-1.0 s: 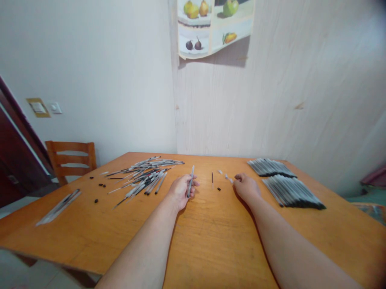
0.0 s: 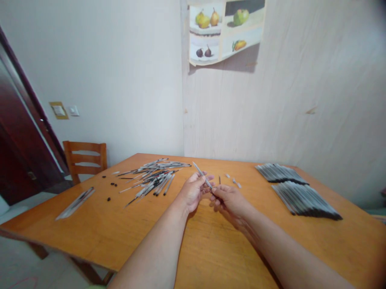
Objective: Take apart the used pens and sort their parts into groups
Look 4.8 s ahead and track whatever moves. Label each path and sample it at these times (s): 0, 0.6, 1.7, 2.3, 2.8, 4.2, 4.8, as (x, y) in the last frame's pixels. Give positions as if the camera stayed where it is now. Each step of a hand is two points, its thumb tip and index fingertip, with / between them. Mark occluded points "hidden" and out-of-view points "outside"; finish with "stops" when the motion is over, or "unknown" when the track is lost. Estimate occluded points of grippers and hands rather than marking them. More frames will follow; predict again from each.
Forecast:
clear pen barrel: (203, 177) (202, 177) (203, 178) (202, 179) (195, 179) (196, 179) (186, 175)
small black end cap: (212, 189) hidden (215, 188) (215, 188) (222, 187) hidden hidden
left hand: (206, 176)/(206, 175) (206, 176)/(204, 178) (207, 177)/(205, 180) (207, 177)/(204, 181) (199, 176)/(199, 179) (201, 176)/(200, 179) (189, 169)/(189, 175)
right hand: (211, 189)/(212, 194) (212, 185)/(213, 194) (212, 190)/(216, 192) (213, 189)/(216, 194) (223, 185)/(224, 188) (222, 187)/(222, 193) (224, 188)/(224, 193)

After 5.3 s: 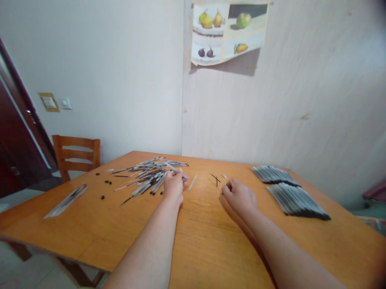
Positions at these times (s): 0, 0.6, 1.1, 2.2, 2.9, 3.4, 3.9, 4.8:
clear pen barrel: (178, 172) (181, 170) (183, 170) (190, 181) stops
clear pen barrel: (166, 184) (166, 184) (166, 184) (166, 184) hidden hidden (165, 179) (198, 174)
left hand: (184, 167)/(182, 173) (188, 169)/(187, 174) (189, 173)/(188, 176) (184, 186)/(186, 186) (176, 182)/(177, 178) (171, 185)/(172, 181) (171, 185)/(172, 181) (203, 179)/(202, 172)
right hand: (226, 187)/(228, 191) (219, 189)/(222, 193) (217, 188)/(221, 193) (234, 181)/(235, 188) (234, 181)/(235, 189) (234, 181)/(234, 189) (234, 180)/(233, 188) (208, 188)/(203, 195)

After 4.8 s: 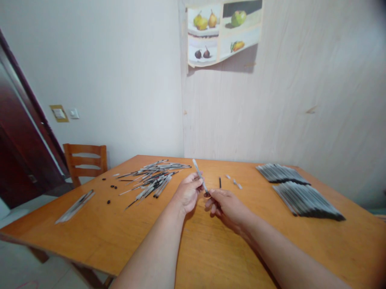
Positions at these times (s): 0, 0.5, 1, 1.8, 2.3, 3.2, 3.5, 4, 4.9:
clear pen barrel: (200, 176) (201, 175) (200, 176) (200, 176) (217, 190) (224, 192) (225, 191) (226, 192) (212, 185)
small clear pen tip: (194, 161) (192, 162) (190, 164) (189, 164) (226, 177) (231, 182) (231, 182) (233, 183) (239, 185)
left hand: (205, 181)/(203, 174) (206, 181)/(204, 178) (206, 180)/(203, 179) (206, 178)/(202, 179) (219, 192)/(220, 193) (226, 190)/(227, 199) (226, 190)/(228, 197) (228, 191)/(231, 197) unknown
right hand: (210, 190)/(206, 197) (211, 190)/(210, 196) (210, 190)/(211, 197) (211, 188)/(211, 196) (228, 176)/(223, 182) (231, 176)/(233, 185) (232, 176)/(233, 184) (232, 176)/(232, 183) (249, 183)/(248, 185)

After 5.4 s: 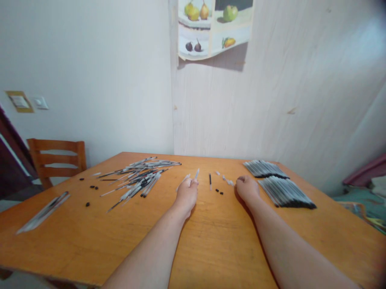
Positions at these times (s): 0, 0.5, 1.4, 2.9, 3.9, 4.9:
clear pen barrel: (195, 179) (195, 179) (195, 178) (194, 177) (186, 177) (190, 178)
small black end cap: hidden hidden (202, 190) (206, 186) (225, 189) hidden
right hand: (239, 182)/(236, 183) (238, 179)/(237, 177) (201, 190)/(202, 195) (205, 188)/(207, 191) (227, 193)/(228, 193) (217, 184)/(219, 189)

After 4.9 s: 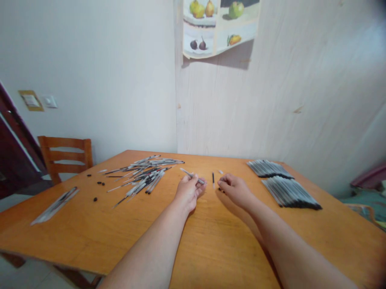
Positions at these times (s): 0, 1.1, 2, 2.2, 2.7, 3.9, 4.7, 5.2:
clear pen barrel: (193, 176) (171, 171) (173, 170) (175, 170) (179, 176) (183, 179) stops
left hand: (198, 175)/(197, 177) (176, 163)/(176, 170) (177, 175)/(178, 172) (176, 177)/(174, 174) (176, 181)/(178, 180) (179, 180)/(181, 177) (164, 176)/(165, 172) (154, 179)/(153, 179)
right hand: (220, 183)/(222, 187) (223, 182)/(224, 187) (213, 184)/(218, 189) (213, 184)/(218, 189) (222, 181)/(224, 184) (233, 176)/(234, 179) (229, 175)/(229, 179) (228, 175)/(227, 179)

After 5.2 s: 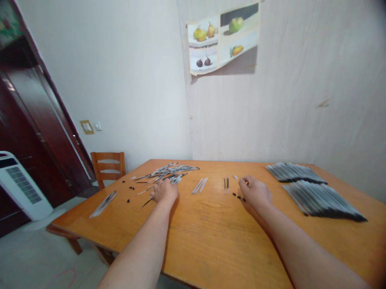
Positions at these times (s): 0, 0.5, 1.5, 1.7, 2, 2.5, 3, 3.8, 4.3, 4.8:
clear pen with black end: hidden (161, 191) (179, 172) (202, 172) (228, 188) (232, 188) (234, 188) (233, 188) (230, 195) (214, 183)
small clear pen tip: hidden hidden (182, 163) (203, 160) (233, 173) (237, 178) (239, 179) (238, 180) (252, 174) (257, 182)
left hand: (172, 184)/(172, 184) (171, 188)/(171, 188) (179, 177)/(180, 175) (204, 176)/(206, 177) (229, 190)/(233, 190) (235, 192)/(234, 196) (234, 192)/(235, 196) (233, 191)/(233, 197) (232, 194)/(233, 200) (216, 185)/(219, 187)
right hand: (241, 180)/(242, 184) (242, 181)/(241, 185) (240, 180)/(239, 185) (238, 178)/(237, 185) (243, 172)/(236, 176) (236, 175)/(236, 182) (237, 174)/(238, 182) (237, 175)/(238, 183) (253, 171)/(252, 175) (259, 183)/(258, 186)

